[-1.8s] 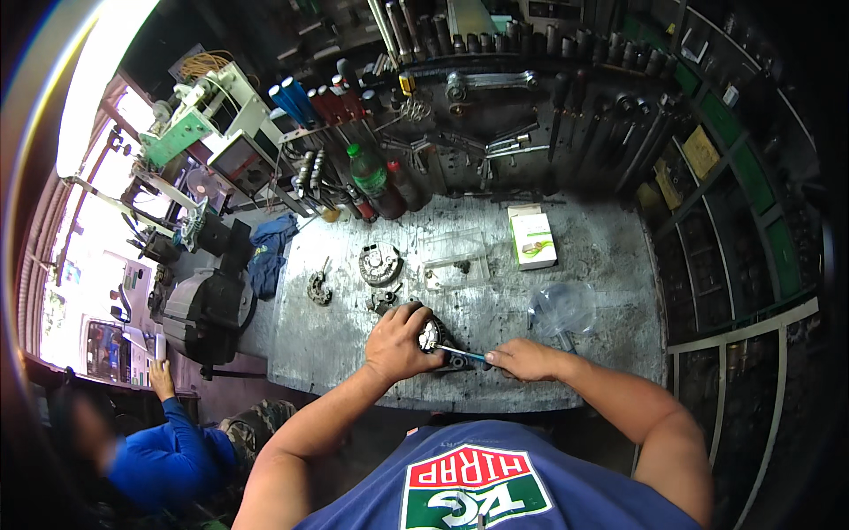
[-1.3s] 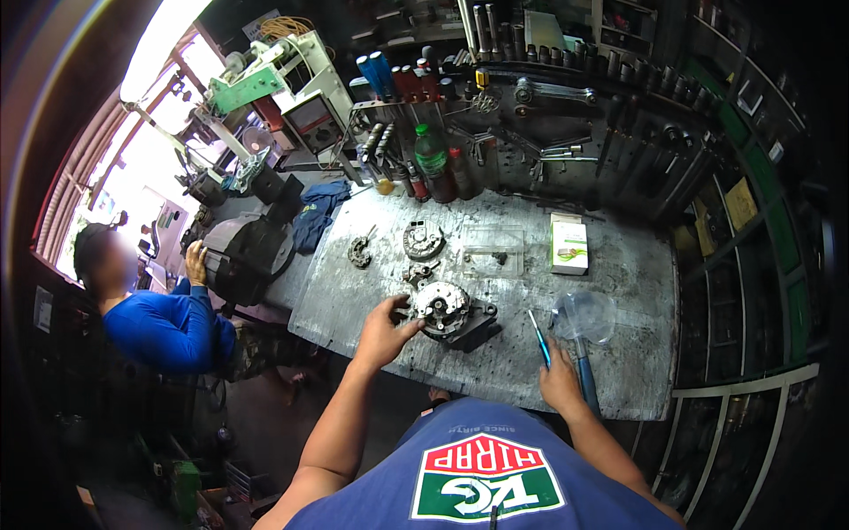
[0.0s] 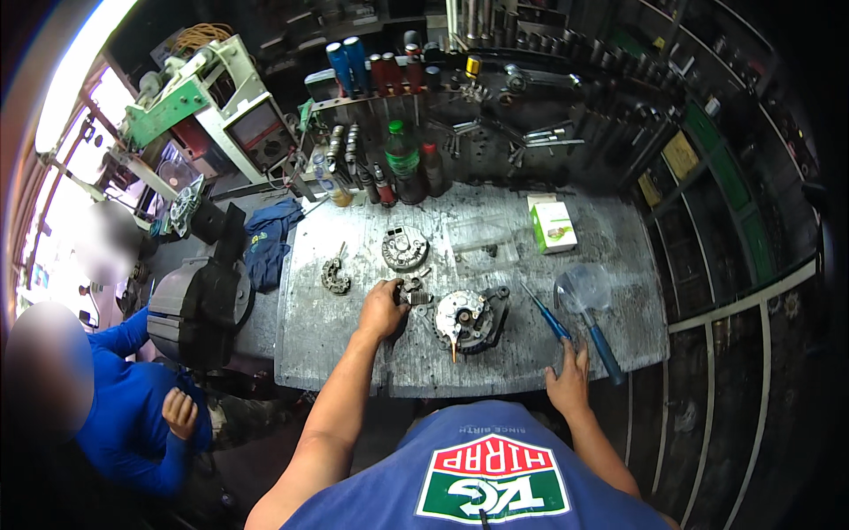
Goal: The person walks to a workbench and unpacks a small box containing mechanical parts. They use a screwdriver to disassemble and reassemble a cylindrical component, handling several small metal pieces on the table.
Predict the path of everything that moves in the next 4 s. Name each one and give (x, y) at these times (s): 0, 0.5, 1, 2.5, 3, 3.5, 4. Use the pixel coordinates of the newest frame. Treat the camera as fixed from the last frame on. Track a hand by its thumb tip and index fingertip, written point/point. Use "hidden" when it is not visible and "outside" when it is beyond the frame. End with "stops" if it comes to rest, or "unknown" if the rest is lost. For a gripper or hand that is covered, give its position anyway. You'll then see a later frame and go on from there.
dark finned regulator and brush holder: (413, 293) (406, 317) (509, 352) (469, 330) (468, 324) stops
left hand: (405, 307)/(398, 282) (413, 333)/(385, 314) (502, 368)/(480, 347) (444, 340)/(427, 307) (457, 345)/(440, 308) stops
right hand: (549, 370)/(567, 337) (548, 352)/(558, 315) (510, 374)/(510, 330) (477, 350)/(474, 319) (471, 346)/(469, 316) (475, 344)/(471, 317) (478, 342)/(474, 314)

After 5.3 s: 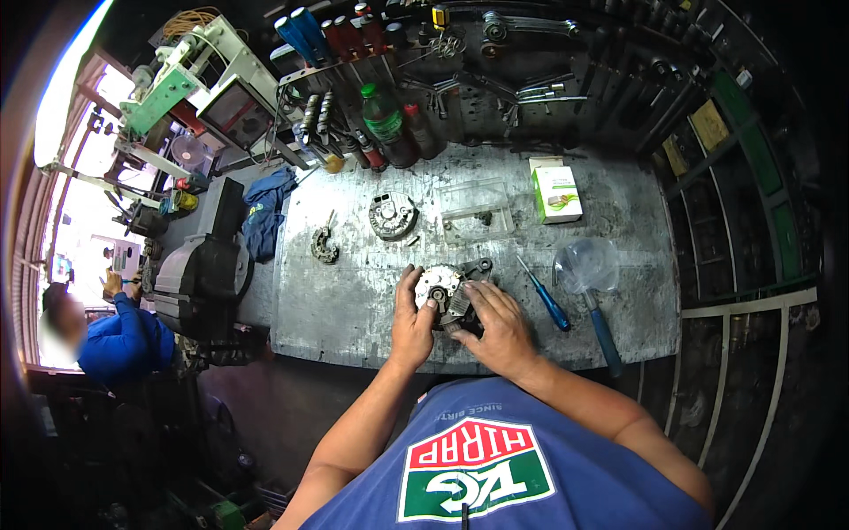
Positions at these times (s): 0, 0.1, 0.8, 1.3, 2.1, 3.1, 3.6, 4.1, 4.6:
right hand: (457, 334)/(468, 286) (457, 335)/(467, 287) (459, 330)/(471, 283) (452, 334)/(468, 276) (450, 336)/(468, 276) (455, 330)/(480, 276) (459, 320)/(474, 289) (460, 327)/(475, 297) (455, 336)/(479, 312)

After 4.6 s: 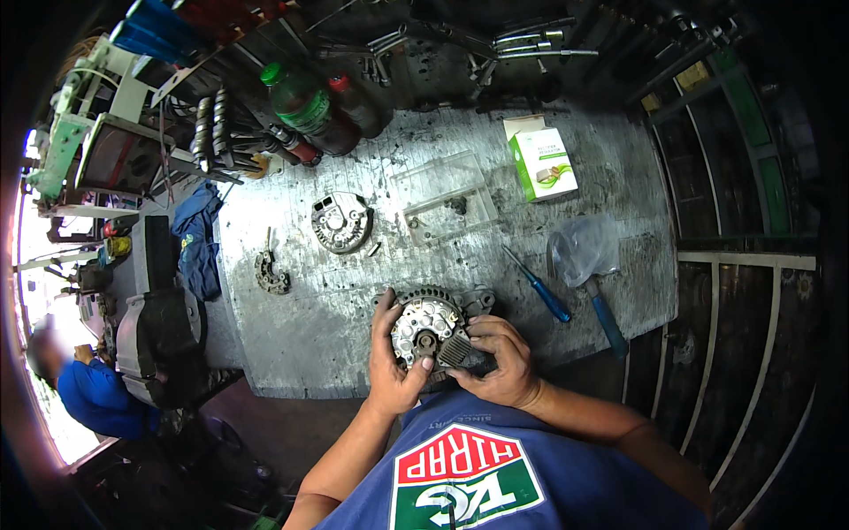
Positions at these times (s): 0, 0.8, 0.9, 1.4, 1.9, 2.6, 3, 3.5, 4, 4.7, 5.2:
dark finned regulator and brush holder: (446, 352) (444, 344) (445, 343) (447, 338) (447, 335) (446, 336) (446, 335) (446, 334) (445, 333) stops
left hand: (433, 358)/(396, 305) (432, 351)/(400, 300) (432, 350)/(400, 298) (434, 346)/(401, 295) (437, 345)/(400, 291) (442, 366)/(402, 289) (444, 365)/(399, 288) (443, 365)/(397, 289) (444, 363)/(393, 292) (455, 359)/(408, 300) (456, 357)/(405, 298)
right hand: (452, 369)/(475, 342) (453, 363)/(473, 331) (453, 362)/(473, 330) (452, 356)/(475, 326) (453, 353)/(475, 319) (454, 349)/(475, 320) (455, 349)/(475, 320) (454, 351)/(473, 321) (485, 259)/(485, 244) (427, 205)/(419, 200) (459, 350)/(455, 341)

